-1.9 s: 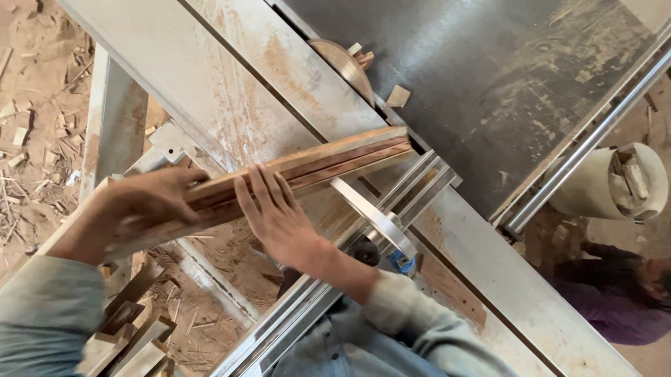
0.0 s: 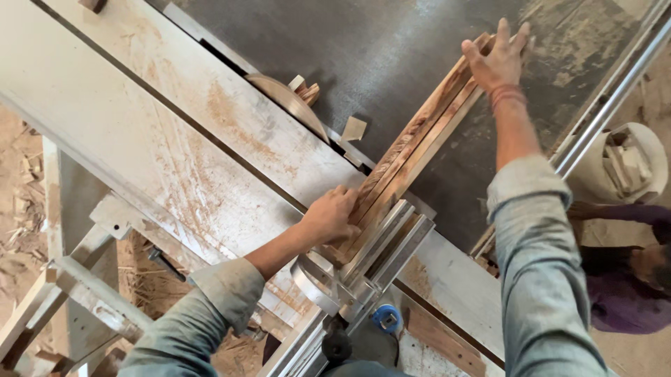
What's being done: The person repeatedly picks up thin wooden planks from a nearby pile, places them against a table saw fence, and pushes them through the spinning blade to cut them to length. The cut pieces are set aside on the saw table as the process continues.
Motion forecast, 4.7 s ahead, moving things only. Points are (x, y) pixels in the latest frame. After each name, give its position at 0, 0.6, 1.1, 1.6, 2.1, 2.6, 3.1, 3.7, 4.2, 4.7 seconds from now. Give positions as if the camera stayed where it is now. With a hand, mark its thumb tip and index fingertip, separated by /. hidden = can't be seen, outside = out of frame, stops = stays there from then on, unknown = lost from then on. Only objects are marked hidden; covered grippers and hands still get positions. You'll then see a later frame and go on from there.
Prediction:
bundle of reddish-brown wooden planks: (414, 147) (409, 143) (396, 140) (413, 130) (409, 138) (409, 135) (449, 44) (400, 33) stops
stack of short cut wood pieces: hidden hidden hidden hidden hidden hidden (372, 196) (380, 194) (391, 188) (392, 187)
small wood offcuts: (320, 103) (320, 103) (320, 103) (320, 103) (320, 103) (320, 103) (320, 103) (320, 103) (266, 108) (256, 117)
sliding saw table with aluminium fence: (278, 199) (278, 199) (278, 199) (281, 193) (275, 184) (275, 184) (282, 185) (286, 183) stops
left hand: (358, 233)/(354, 199) (362, 241)/(346, 217) (363, 241)/(345, 227) (360, 241)/(340, 227) (360, 230)/(341, 218) (362, 229)/(343, 216) (357, 221)/(339, 210) (365, 221)/(346, 209) (377, 219)/(358, 205) (378, 219)/(360, 205)

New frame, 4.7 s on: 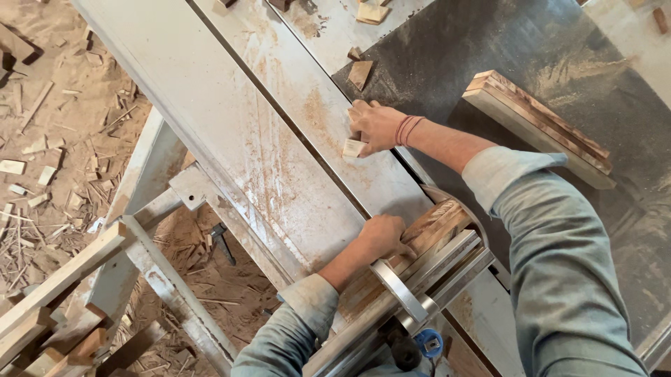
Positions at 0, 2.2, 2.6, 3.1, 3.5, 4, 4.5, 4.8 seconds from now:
bundle of reddish-brown wooden planks: (539, 128) (539, 128) (539, 128) (539, 128) (539, 128) (539, 128) (513, 29) (542, 113)
stack of short cut wood pieces: (432, 230) (414, 235) (413, 236) (427, 244) (647, 305) hidden hidden hidden
left hand: (413, 258)/(395, 241) (402, 256)/(380, 238) (393, 253)/(388, 230) (375, 241)/(388, 237) (363, 237)/(384, 246) (357, 244)/(375, 264) (362, 247)/(379, 272) (361, 244)/(382, 261)
right hand: (362, 161)/(359, 140) outside (465, 222)/(462, 214) (444, 231)/(466, 219) (670, 299)/outside (553, 126)/(590, 103) (480, 93)/(501, 58) (523, 164)/(532, 133)

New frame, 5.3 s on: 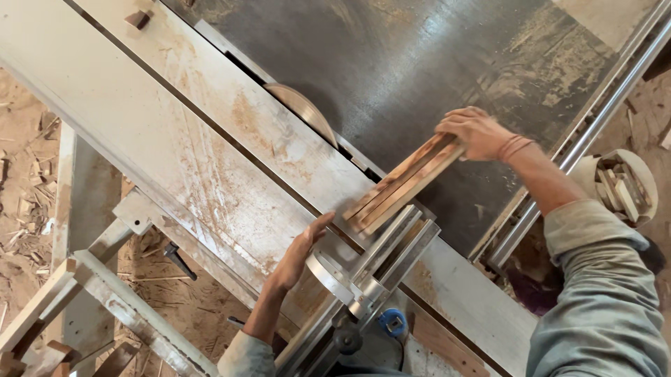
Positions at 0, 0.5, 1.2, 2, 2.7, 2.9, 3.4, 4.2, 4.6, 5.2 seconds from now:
bundle of reddish-brown wooden planks: (407, 180) (400, 192) (391, 187) (389, 196) (390, 199) (436, 155) (510, 152) (501, 168) (475, 141) (475, 141)
stack of short cut wood pieces: hidden hidden hidden hidden hidden (373, 219) (372, 221) (370, 222) (370, 222) (483, 215)
left hand: (308, 230)/(333, 217) (354, 234)/(347, 226) (355, 251)/(339, 238) (355, 247)/(339, 234) (356, 243)/(341, 232) (354, 241)/(341, 230) (352, 243)/(337, 233) (351, 243)/(336, 233) (351, 238)/(346, 224) (309, 224)/(341, 226)
right hand: (458, 154)/(437, 131) (453, 150)/(444, 120) (460, 163)/(441, 123) (452, 148)/(425, 133) (452, 150)/(429, 131) (468, 156)/(453, 125) (521, 174)/(533, 139) (513, 188)/(511, 161) (403, 211)/(406, 196) (513, 209)/(546, 205)

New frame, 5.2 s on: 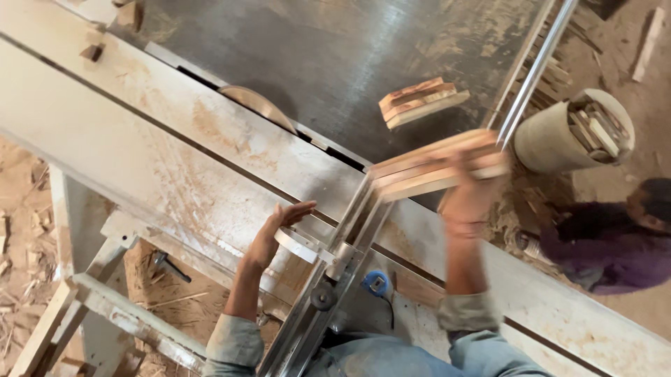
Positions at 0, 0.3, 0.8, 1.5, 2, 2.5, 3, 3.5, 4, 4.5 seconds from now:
bundle of reddish-brown wooden planks: (421, 103) (421, 103) (421, 103) (421, 103) (421, 103) (408, 103) (411, 105) (434, 112) (464, 136) (490, 150)
stack of short cut wood pieces: (435, 165) (526, 183) hidden hidden hidden hidden hidden hidden hidden hidden
short pale wooden slat: (428, 110) (428, 110) (425, 113) (341, 203) (344, 203) (350, 196) stops
left hand: (277, 206)/(312, 204) (281, 207)/(314, 209) (283, 208)/(314, 214) (303, 196)/(334, 213) (332, 214)/(333, 219) (345, 233)/(341, 222) (346, 235)/(342, 229) (344, 225)/(338, 228) (341, 221)/(333, 219) (342, 219)/(333, 222)
right hand: (458, 153)/(489, 143) (532, 146)/(574, 135) (467, 86)/(461, 95) (368, 149)/(368, 166) (392, 151)/(383, 152) (426, 129)/(428, 82) (432, 129)/(431, 84) (447, 141)/(460, 97) (473, 145)/(471, 113) (501, 156)/(496, 127)

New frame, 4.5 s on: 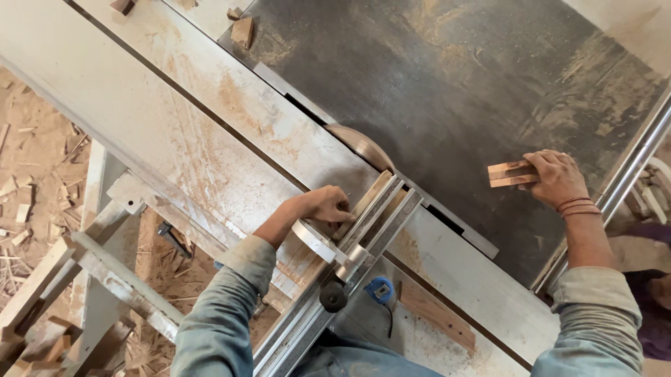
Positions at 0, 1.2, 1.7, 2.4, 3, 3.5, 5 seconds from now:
bundle of reddish-brown wooden planks: (514, 174) (456, 194) (462, 208) hidden hidden hidden hidden
short pale wooden slat: (366, 201) (430, 190) (450, 198) hidden hidden hidden hidden
sliding saw table with aluminium fence: (275, 176) (276, 185) (271, 195) (250, 201) (248, 210) stops
left hand: (353, 219)/(343, 220) (411, 244)/(405, 220) (327, 338)/(330, 308) (306, 358)/(303, 336) outside outside outside
right hand: (521, 182)/(523, 152) (446, 218)/(427, 189) (456, 199)/(486, 161) (228, 246)/(202, 190) outside outside outside

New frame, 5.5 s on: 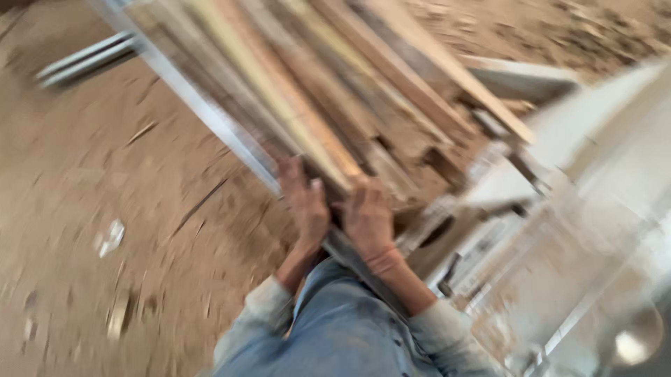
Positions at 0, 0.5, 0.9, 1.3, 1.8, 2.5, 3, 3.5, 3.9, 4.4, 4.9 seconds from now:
bundle of long yellowish wooden planks: (273, 99) (298, 130) (307, 147) (316, 150) (378, 128) (528, 145) (522, 124) (598, 188) (584, 196) (502, 172) (492, 306)
left hand: (316, 183)/(298, 159) (313, 164)/(287, 140) (298, 150)/(298, 126) (307, 176)/(346, 143) (426, 249)/(454, 181) (490, 220)/(507, 166) (567, 241)/(646, 284) (603, 309)/(669, 368) (641, 310)/(667, 343) (515, 215)/(561, 190) (482, 317)/(511, 297)
right hand: (338, 206)/(355, 178) (346, 204)/(368, 176) (370, 279)/(406, 247) (424, 305)/(448, 266) (485, 297)/(464, 263) (469, 296)/(483, 275) (505, 218)/(590, 258) (549, 282)/(604, 305) (545, 277)/(593, 311) outside outside

